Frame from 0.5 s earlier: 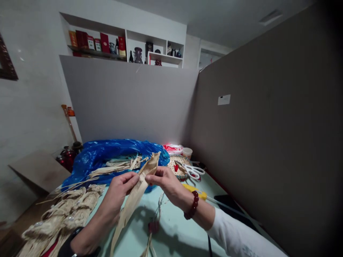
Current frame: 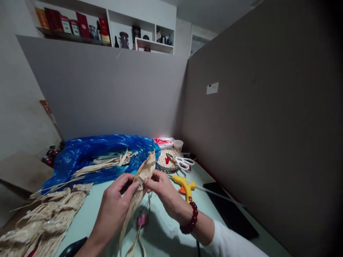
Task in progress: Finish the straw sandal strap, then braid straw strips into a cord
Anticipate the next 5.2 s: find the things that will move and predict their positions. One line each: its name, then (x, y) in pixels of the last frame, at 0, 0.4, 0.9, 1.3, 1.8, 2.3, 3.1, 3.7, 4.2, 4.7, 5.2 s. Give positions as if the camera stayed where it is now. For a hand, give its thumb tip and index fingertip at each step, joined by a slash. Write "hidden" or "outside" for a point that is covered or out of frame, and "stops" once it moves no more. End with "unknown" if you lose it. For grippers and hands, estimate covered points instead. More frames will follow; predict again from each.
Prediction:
wide dried corn husk: (137, 191) (134, 190) (142, 188) (130, 215) (133, 219) (131, 226) (129, 229) (127, 224) (124, 219) (146, 227) (146, 226)
narrow corn husk strip: hidden hidden hidden hidden hidden hidden hidden (173, 217) (184, 210) (170, 206) (171, 209)
left hand: (142, 181)/(142, 184) (132, 174)/(131, 181) (134, 178)/(134, 179) (134, 174)/(133, 177) (139, 180)/(139, 186) (140, 183)/(139, 184) (135, 184)/(134, 189) unknown
right hand: (140, 182)/(140, 183) (142, 181)/(147, 184) (149, 173)/(154, 185) (138, 187)/(150, 202) (141, 183)/(145, 185) (139, 188)/(142, 192) (136, 197)/(139, 198) (240, 166)/(235, 185) (172, 165)/(171, 164) (147, 189)/(154, 185) (152, 186)/(157, 188)

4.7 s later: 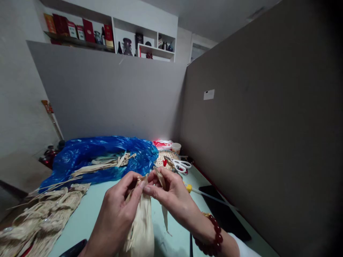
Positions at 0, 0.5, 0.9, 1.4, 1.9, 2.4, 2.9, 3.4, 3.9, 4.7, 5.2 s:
wide dried corn husk: (140, 223) (139, 223) (137, 233) (144, 213) (159, 165) (183, 165) hidden hidden hidden (201, 177) (201, 177)
narrow corn husk strip: (164, 203) (163, 208) (170, 214) (177, 213) (308, 241) outside (248, 202) (226, 190) (215, 190) (202, 191) (202, 191)
narrow corn husk strip: hidden hidden hidden (162, 198) (282, 199) (326, 238) (232, 184) (195, 175) (156, 191) (180, 248) (155, 227)
left hand: (148, 181)/(147, 189) (149, 181)/(146, 189) (151, 185)/(148, 188) (147, 175)/(148, 176) (154, 143)/(151, 144) (179, 146)/(175, 144) (216, 162)/(221, 171) (181, 184)/(174, 201) (141, 197)/(136, 214) (135, 235)/(132, 245) (144, 233)/(142, 243)
right hand: (143, 187)/(150, 184) (148, 185)/(153, 187) (146, 194)/(155, 192) (165, 192)/(170, 192) outside outside (245, 167)/(247, 170) (217, 159)/(219, 164) (186, 161)/(182, 154) (152, 212)/(153, 227) (149, 236)/(147, 251)

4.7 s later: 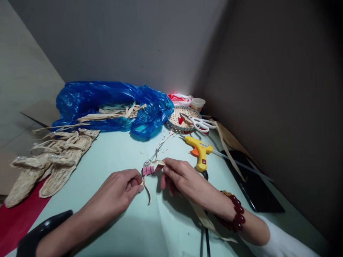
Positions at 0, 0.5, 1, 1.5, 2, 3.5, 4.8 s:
narrow corn husk strip: (196, 208) (165, 181) (163, 181) (166, 176) (165, 177) (160, 186) (160, 186)
braided straw cord with pink clip: (145, 176) (152, 180) (154, 182) stops
left hand: (143, 183)/(140, 190) (153, 184)/(149, 191) (160, 184)/(159, 185) (159, 182)/(156, 187) (160, 187)/(156, 191) (160, 186)/(159, 185) (160, 191)/(155, 186)
right hand: (162, 167)/(163, 181) (157, 188)/(155, 200) (159, 184)/(158, 192) (161, 186)/(161, 193) (160, 185)/(164, 194) (171, 197)/(169, 203) (169, 199)/(160, 194)

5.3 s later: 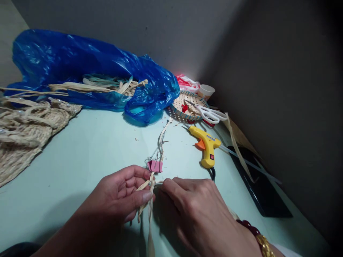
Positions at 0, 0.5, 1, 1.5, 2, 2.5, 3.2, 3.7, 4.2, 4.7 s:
narrow corn husk strip: (159, 183) hidden hidden hidden hidden hidden hidden (229, 210) (229, 209) (226, 223)
left hand: (160, 188)/(153, 181) (161, 189)/(153, 181) (161, 193)/(149, 187) (156, 182)/(153, 191) (154, 179)/(147, 190) (145, 177)/(150, 187) (152, 182)/(156, 191) (162, 184)/(153, 197) (158, 188)/(154, 194) (141, 188)/(142, 198)
right hand: (175, 207)/(175, 214) (173, 208)/(159, 207) (165, 197)/(159, 197) (164, 190)/(152, 198) (162, 187)/(149, 195) (157, 184)/(153, 198) (160, 189)/(162, 203) (162, 196)/(160, 199) (161, 193)/(162, 200) (156, 190)/(156, 203)

